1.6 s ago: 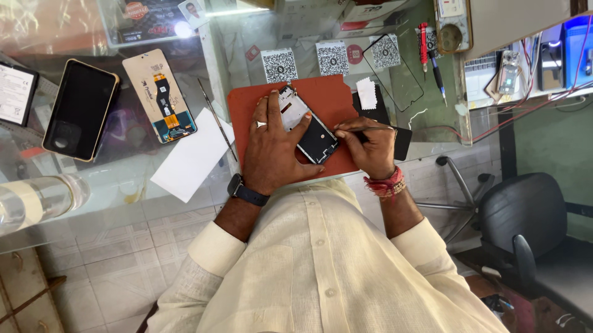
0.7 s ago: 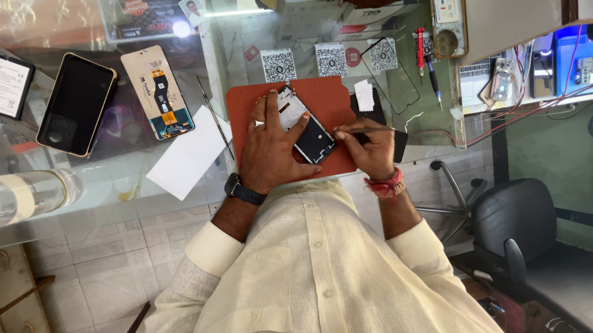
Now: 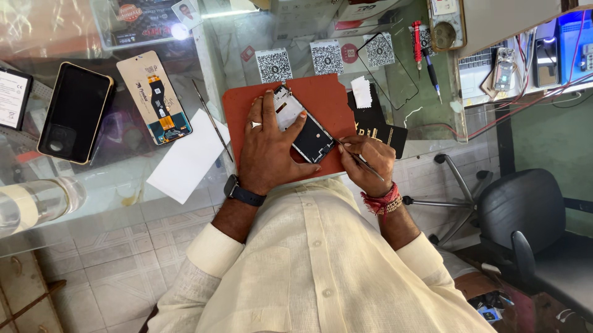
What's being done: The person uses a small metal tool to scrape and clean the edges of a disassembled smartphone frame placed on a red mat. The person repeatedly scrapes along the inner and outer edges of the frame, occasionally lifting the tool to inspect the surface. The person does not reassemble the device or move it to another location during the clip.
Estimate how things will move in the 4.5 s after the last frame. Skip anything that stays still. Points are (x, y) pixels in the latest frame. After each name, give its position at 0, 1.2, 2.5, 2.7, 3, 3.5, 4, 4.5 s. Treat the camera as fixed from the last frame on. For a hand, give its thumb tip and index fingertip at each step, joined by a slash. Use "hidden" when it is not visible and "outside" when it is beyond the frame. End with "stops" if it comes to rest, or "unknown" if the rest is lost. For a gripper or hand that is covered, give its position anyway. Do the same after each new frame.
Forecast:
thin metal scraping tool: (359, 161) (350, 158) (357, 160) (349, 150) (354, 166) (345, 152) (360, 153) (357, 144)
right hand: (342, 145)/(350, 150) (332, 140)/(337, 142) (338, 142)/(342, 144) (331, 136)/(336, 138) (337, 145)/(340, 149) (326, 133)/(330, 137) (337, 141)/(341, 141) (333, 135)/(337, 133)

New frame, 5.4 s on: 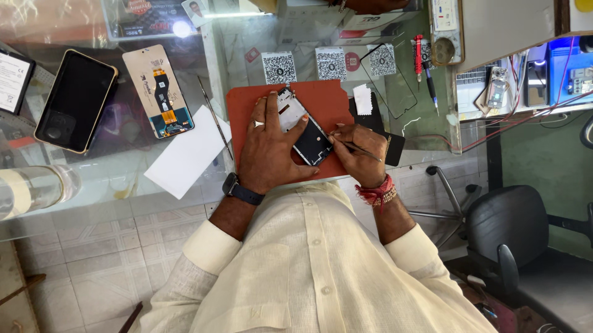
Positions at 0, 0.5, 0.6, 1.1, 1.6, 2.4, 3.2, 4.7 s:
thin metal scraping tool: (356, 149) (358, 152) (355, 152) (358, 148) (355, 143) (361, 139) (358, 142) (344, 152)

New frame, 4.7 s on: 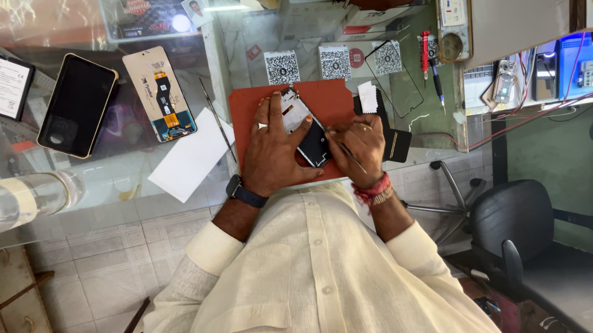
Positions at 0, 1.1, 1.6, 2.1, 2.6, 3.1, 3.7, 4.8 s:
thin metal scraping tool: (348, 154) (353, 160) (352, 159) (342, 142) (343, 151) (336, 140) (348, 152) (349, 151)
right hand: (330, 136)/(334, 139) (334, 140)/(337, 144) (331, 137)/(335, 143) (325, 129)/(329, 133) (327, 133)/(330, 136) (320, 123)/(323, 126) (329, 133)/(332, 135) (330, 135)/(334, 138)

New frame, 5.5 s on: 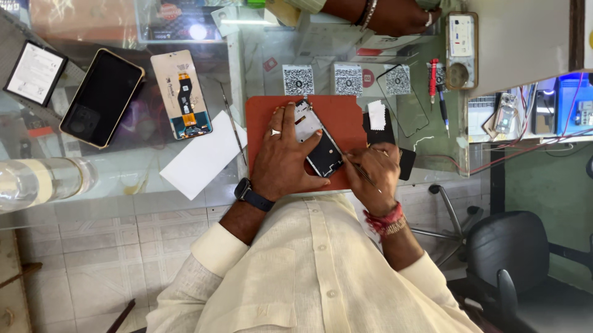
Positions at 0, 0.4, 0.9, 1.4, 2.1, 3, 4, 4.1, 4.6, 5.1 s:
thin metal scraping tool: (363, 173) (342, 142) (336, 132) (357, 161) (349, 153) (383, 168) (368, 170) (370, 169) (366, 178) (365, 176)
right hand: (345, 157)/(349, 160) (326, 132)/(330, 131) (320, 121)/(323, 122) (339, 147)/(343, 149) (332, 140)/(336, 139) (359, 162)/(366, 158) (346, 160)/(351, 158) stops

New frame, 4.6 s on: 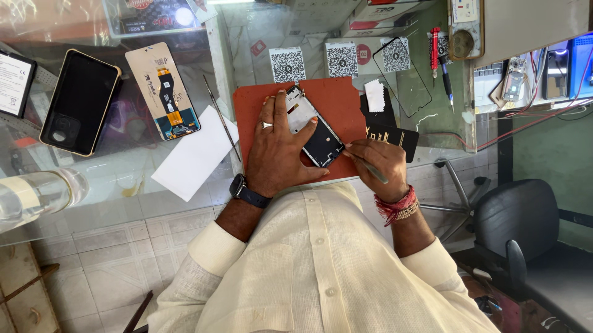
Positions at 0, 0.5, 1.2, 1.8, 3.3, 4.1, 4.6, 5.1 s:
thin metal scraping tool: (367, 165) (366, 163) (372, 165) (369, 160) (363, 164) (367, 164) (362, 151) (350, 119)
right hand: (348, 151)/(350, 148) (347, 150)/(350, 148) (349, 150)/(351, 149) (346, 147)/(350, 148) (341, 144)/(346, 148) (340, 144)/(345, 146) (337, 135)/(341, 136) (325, 116)/(331, 113)

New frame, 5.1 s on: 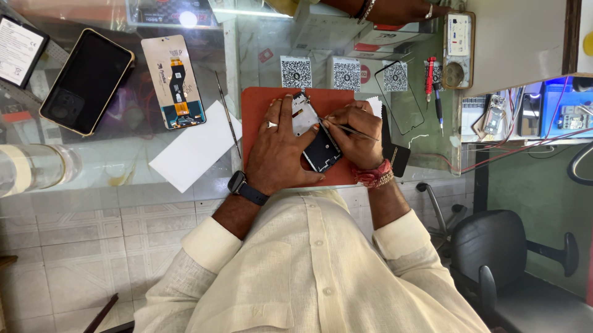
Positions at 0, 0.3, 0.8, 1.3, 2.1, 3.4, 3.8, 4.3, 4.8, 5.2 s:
thin metal scraping tool: (349, 130) (355, 144) (362, 154) (366, 154) (348, 127) (358, 141) (355, 140) (344, 118) (358, 146) (359, 155)
right hand: (326, 124)/(332, 123) (331, 135)/(337, 135) (336, 143)/(342, 143) (338, 144)/(344, 143) (326, 123)/(331, 121) (331, 130)/(337, 129) (329, 130)/(335, 130) (321, 113)/(325, 111) (335, 136)/(341, 131) (338, 141)/(341, 137)

